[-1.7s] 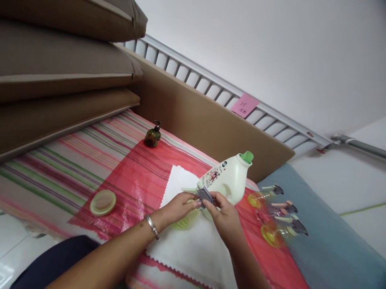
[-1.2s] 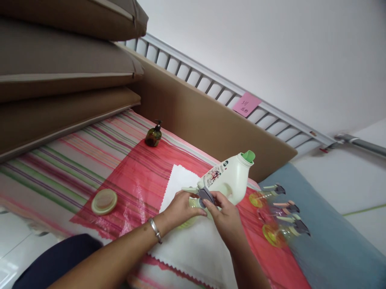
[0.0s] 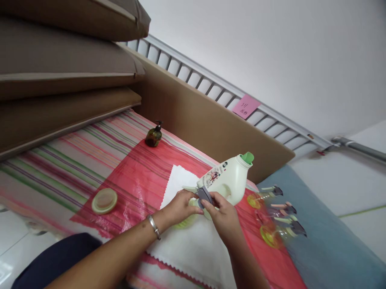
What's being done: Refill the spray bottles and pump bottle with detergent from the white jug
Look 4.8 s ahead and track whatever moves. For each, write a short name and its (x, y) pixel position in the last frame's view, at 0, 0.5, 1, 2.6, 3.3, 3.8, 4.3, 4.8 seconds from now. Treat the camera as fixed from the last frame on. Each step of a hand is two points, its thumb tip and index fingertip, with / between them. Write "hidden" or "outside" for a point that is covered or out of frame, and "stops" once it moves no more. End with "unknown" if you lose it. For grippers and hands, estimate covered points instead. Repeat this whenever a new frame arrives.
yellow spray bottle with grey trigger head: (192, 209) (214, 215) (305, 257) (297, 257) stops
left hand: (206, 211)/(208, 200) (178, 189)/(177, 181) (185, 220)/(187, 201) (195, 257)/(199, 231) (170, 207)/(168, 203) (168, 211)/(165, 207) (169, 209)/(166, 204) (180, 216)/(178, 196)
right hand: (203, 199)/(203, 198) (236, 207)/(234, 206) (321, 243)/(320, 245) (334, 227)/(328, 235) (183, 218)/(190, 204) (170, 231)/(178, 210) (172, 237)/(175, 215) (222, 233)/(226, 224)

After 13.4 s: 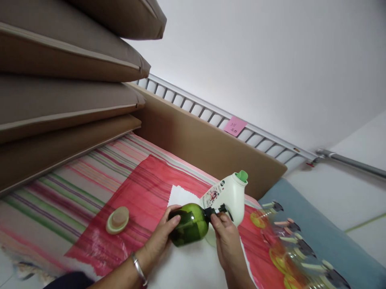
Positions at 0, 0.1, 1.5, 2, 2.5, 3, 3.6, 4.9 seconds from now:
dark green round bottle: (189, 224) (188, 226) (189, 225) (190, 223) (190, 224) (193, 227) (191, 241) (191, 249)
black pump head: (217, 212) (216, 213) (217, 209) (219, 212) (219, 212) (221, 209) (203, 222) (176, 209)
left hand: (177, 215)/(181, 209) (176, 214)/(183, 210) (177, 214)/(182, 208) (180, 220)/(181, 208) (180, 219)/(181, 208) (188, 231)/(184, 206) (194, 269)/(194, 220) (189, 231)/(192, 214)
right hand: (211, 213)/(209, 209) (211, 214)/(208, 209) (212, 215)/(208, 207) (215, 213)/(212, 202) (214, 212)/(214, 204) (220, 211)/(219, 203) (203, 227)/(203, 219) (187, 217)/(181, 206)

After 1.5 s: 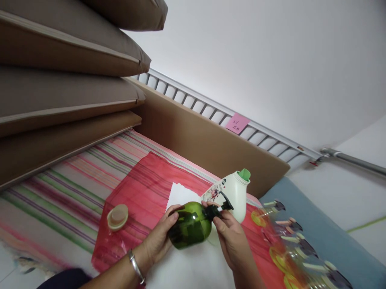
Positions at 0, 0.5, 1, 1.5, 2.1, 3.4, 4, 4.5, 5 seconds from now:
dark green round bottle: (190, 225) (190, 223) (190, 223) (194, 228) (191, 241) (191, 250) (189, 250) (192, 240) (189, 235)
black pump head: (219, 208) (221, 211) (221, 211) (223, 208) (204, 220) (176, 208) (176, 210) (179, 211) (179, 211)
left hand: (177, 213)/(183, 207) (181, 219)/(182, 207) (181, 218)/(182, 206) (188, 230)/(184, 205) (194, 269)/(195, 219) (190, 231)/(193, 213) (181, 221)/(189, 213) (179, 227)/(190, 220) (185, 250)/(185, 218)
right hand: (214, 215)/(210, 206) (217, 212)/(214, 200) (216, 211)/(215, 203) (222, 210)/(221, 202) (204, 226)/(204, 217) (188, 216)/(182, 204) (200, 241)/(198, 229) (195, 239)/(197, 231) (212, 230)/(212, 221)

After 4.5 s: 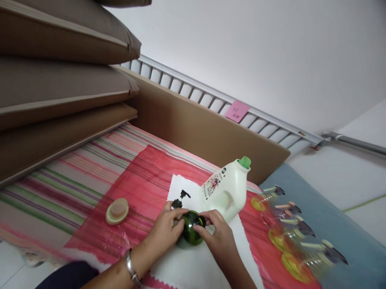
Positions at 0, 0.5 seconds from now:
left hand: (180, 217)/(190, 210) (186, 237)/(185, 207)
right hand: (196, 226)/(198, 219) (212, 217)/(213, 209)

